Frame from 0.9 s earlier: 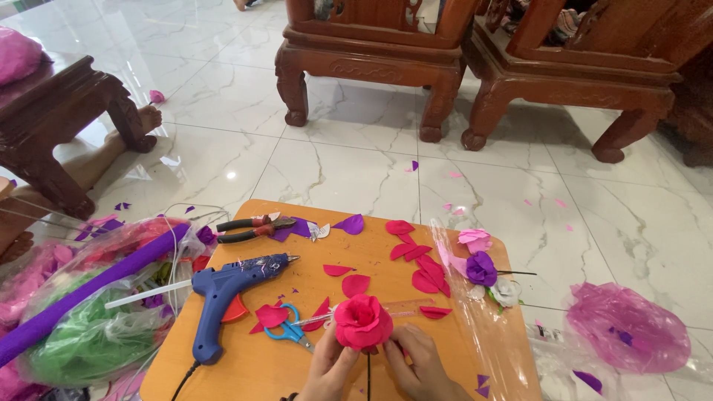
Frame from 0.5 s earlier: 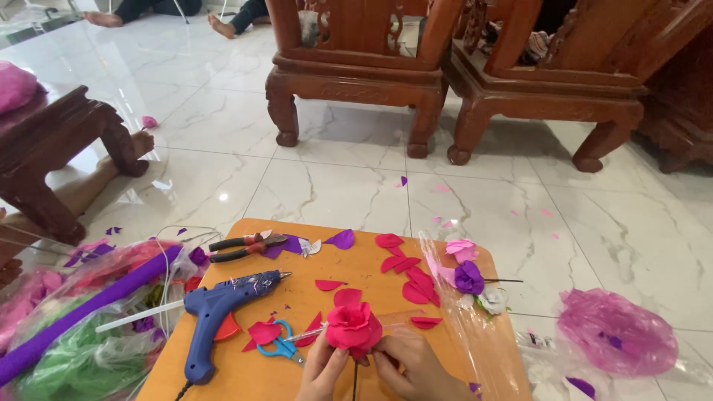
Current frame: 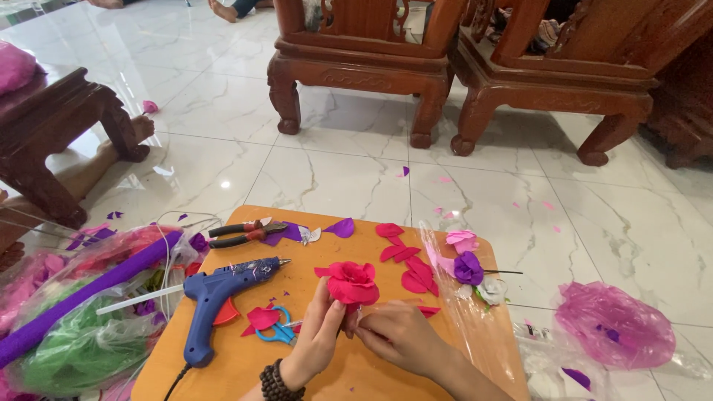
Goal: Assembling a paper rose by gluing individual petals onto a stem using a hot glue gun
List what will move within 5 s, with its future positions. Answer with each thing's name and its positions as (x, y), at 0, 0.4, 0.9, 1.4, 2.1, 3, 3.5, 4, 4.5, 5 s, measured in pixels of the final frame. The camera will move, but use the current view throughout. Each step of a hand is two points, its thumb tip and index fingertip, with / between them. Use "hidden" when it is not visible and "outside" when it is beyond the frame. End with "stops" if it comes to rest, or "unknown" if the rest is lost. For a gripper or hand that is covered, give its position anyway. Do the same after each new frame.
red paper rose on a stem: (352, 286) (376, 289) (373, 294) (373, 297) (368, 293) (368, 293) (368, 293) (367, 293) (377, 313) (380, 325)
left hand: (342, 297)/(350, 303) (367, 301)/(370, 294) (364, 306)/(369, 305) (363, 306)/(368, 310) (359, 306)/(367, 302) (360, 305)/(367, 304) (361, 305)/(366, 306) (358, 304)/(366, 306) (376, 322)/(374, 299) (376, 329)/(379, 318)
right hand: (356, 328)/(357, 334) (362, 342)/(370, 341) (359, 347)/(373, 355) (358, 352)/(366, 358) (363, 344)/(366, 353) (365, 344)/(368, 350) (363, 343)/(367, 345) (373, 336)/(375, 341) (384, 323)/(384, 300) (383, 339)/(389, 309)

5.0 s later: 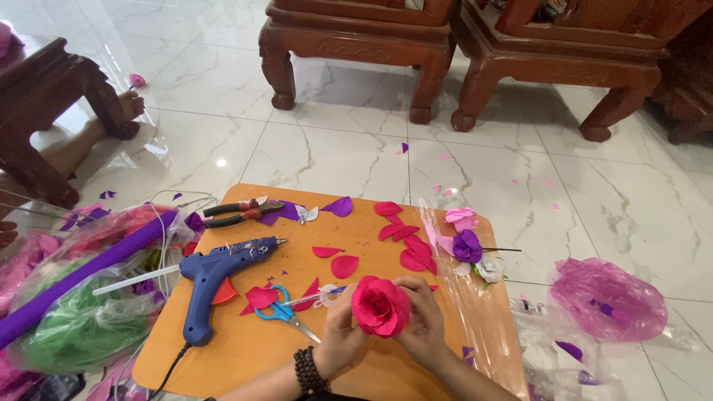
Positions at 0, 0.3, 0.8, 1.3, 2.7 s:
red paper rose on a stem: (380, 306) (379, 301) (374, 291) (370, 282) (433, 245)
left hand: (376, 311)/(379, 299) (381, 308)/(379, 289) (375, 300)/(376, 287) (372, 294)/(368, 267) (347, 372)/(328, 372)
right hand: (384, 320)/(390, 291) (385, 315)/(387, 288) (382, 305)/(382, 279) (384, 294)/(375, 277) (417, 266)/(414, 261)

